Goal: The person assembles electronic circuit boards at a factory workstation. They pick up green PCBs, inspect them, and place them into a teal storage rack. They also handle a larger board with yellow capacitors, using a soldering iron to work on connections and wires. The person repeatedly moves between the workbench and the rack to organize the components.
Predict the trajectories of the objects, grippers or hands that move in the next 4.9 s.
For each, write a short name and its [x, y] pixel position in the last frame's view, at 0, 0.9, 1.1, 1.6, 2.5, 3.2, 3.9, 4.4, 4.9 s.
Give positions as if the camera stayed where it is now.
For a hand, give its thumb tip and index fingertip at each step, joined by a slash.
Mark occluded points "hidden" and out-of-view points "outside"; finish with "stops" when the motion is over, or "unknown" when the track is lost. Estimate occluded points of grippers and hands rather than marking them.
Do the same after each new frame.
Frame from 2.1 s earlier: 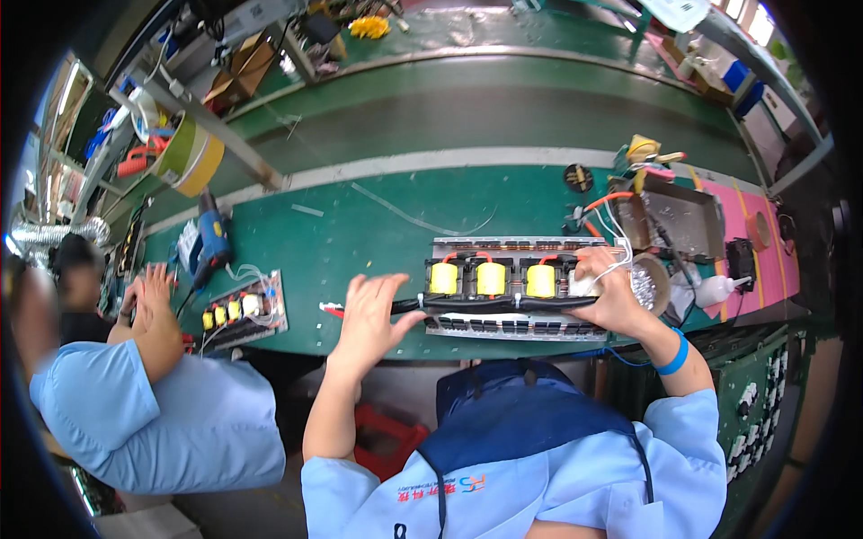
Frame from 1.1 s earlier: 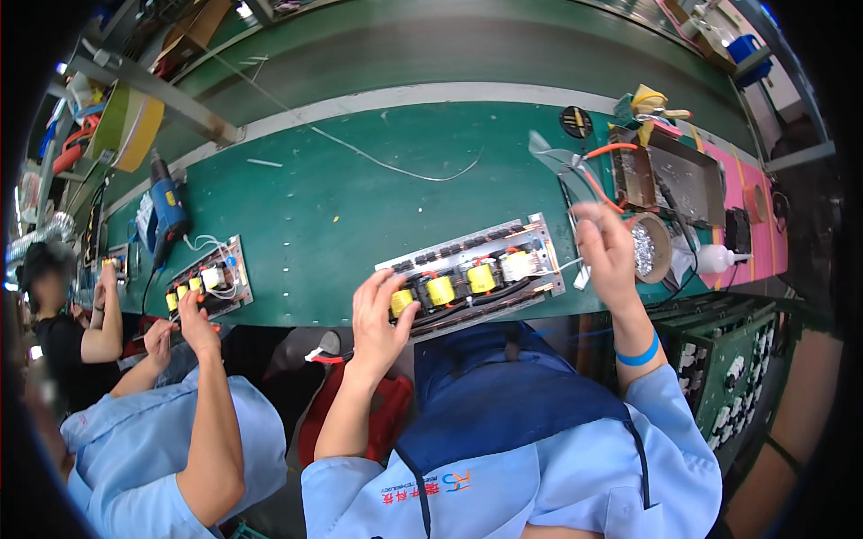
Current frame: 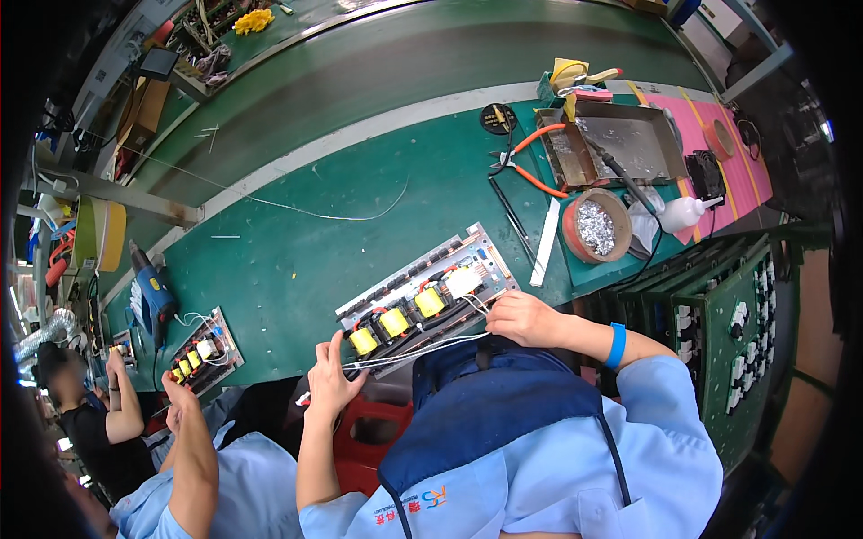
green circuit board with yellow transformers and wires: [423, 305] [422, 308] [422, 304] [419, 307] [459, 327] [498, 295] [474, 285] [468, 304] [468, 312]
left hand: [364, 373]/[339, 332] [371, 360]/[345, 322] [371, 357]/[348, 320] [367, 370]/[349, 346] [395, 383]/[378, 341] [397, 347]/[420, 372] [346, 366]/[383, 332] [373, 355]/[381, 332] [387, 364]/[392, 343]
right hand: [496, 336]/[492, 328] [492, 287]/[460, 252] [487, 287]/[459, 250] [530, 263]/[522, 245] [571, 236]/[553, 236] [564, 201]/[566, 214] [549, 200]/[548, 215] [559, 241]/[566, 255] [555, 232]/[555, 253]

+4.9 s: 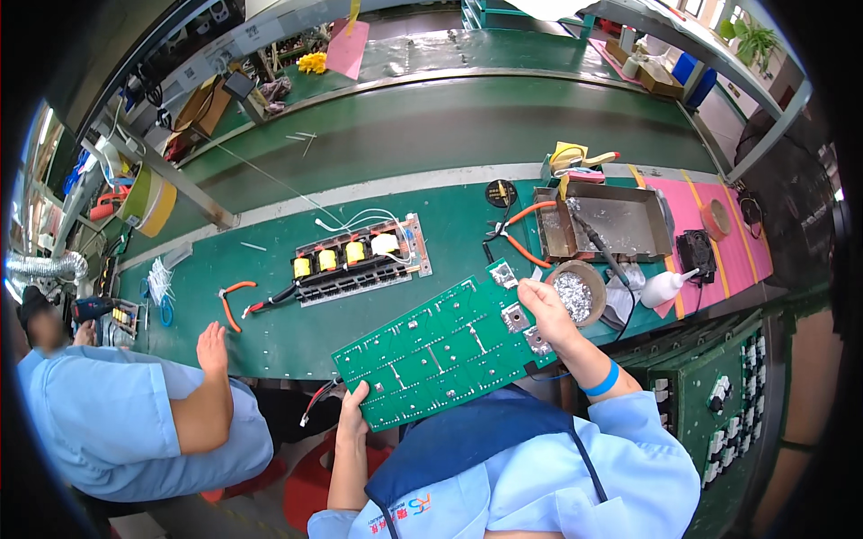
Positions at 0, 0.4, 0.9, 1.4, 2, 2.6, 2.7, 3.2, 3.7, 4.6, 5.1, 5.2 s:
green circuit board with yellow transformers and wires: [440, 348] [440, 355] [437, 359] [427, 361] [402, 359] [392, 361] [392, 362] [405, 348] [410, 348] [437, 332] stops
left hand: [364, 382]/[373, 368] [362, 387]/[373, 376] [359, 391]/[372, 379] [358, 398]/[372, 382] [349, 404]/[356, 379] [347, 400]/[354, 376] [348, 399]/[357, 377] [352, 384]/[365, 363] [358, 380]/[372, 359] [359, 365]/[381, 352] [358, 359]/[375, 350] [358, 358]/[375, 349]
right hand: [518, 286]/[518, 305] [499, 286]/[493, 294] [498, 287]/[493, 292] [491, 286]/[489, 285] [453, 337]/[430, 301] [428, 338]/[408, 307] [436, 326]/[425, 305] [393, 369]/[372, 333] [400, 362]/[386, 338] unknown

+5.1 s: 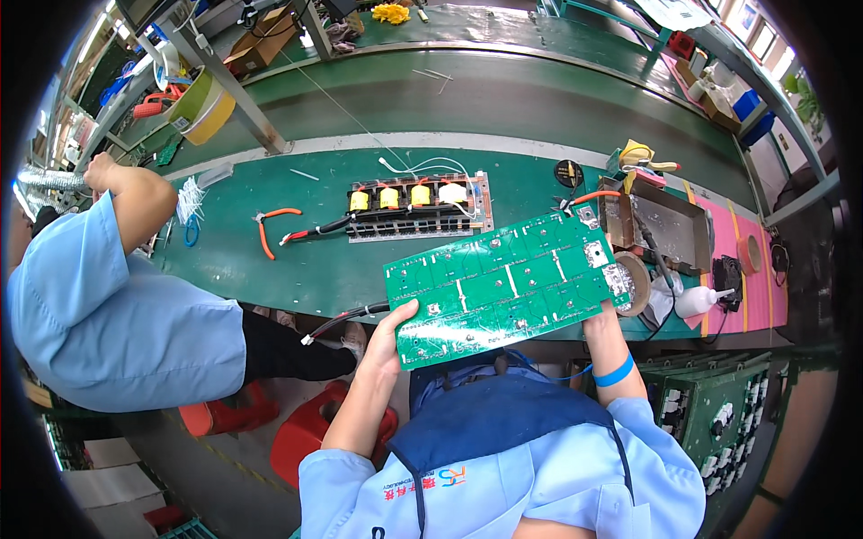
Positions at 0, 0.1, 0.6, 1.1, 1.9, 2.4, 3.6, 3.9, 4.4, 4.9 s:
green circuit board with yellow transformers and wires: [502, 288] [501, 289] [496, 289] [487, 289] [484, 287] [482, 289] [472, 297] [470, 299] [469, 300] [457, 303]
left hand: [414, 302]/[429, 296] [413, 301]/[429, 295] [395, 293]/[425, 287] [403, 304]/[427, 298] [390, 302]/[417, 295] [404, 316]/[418, 306] [386, 322]/[399, 311] stops

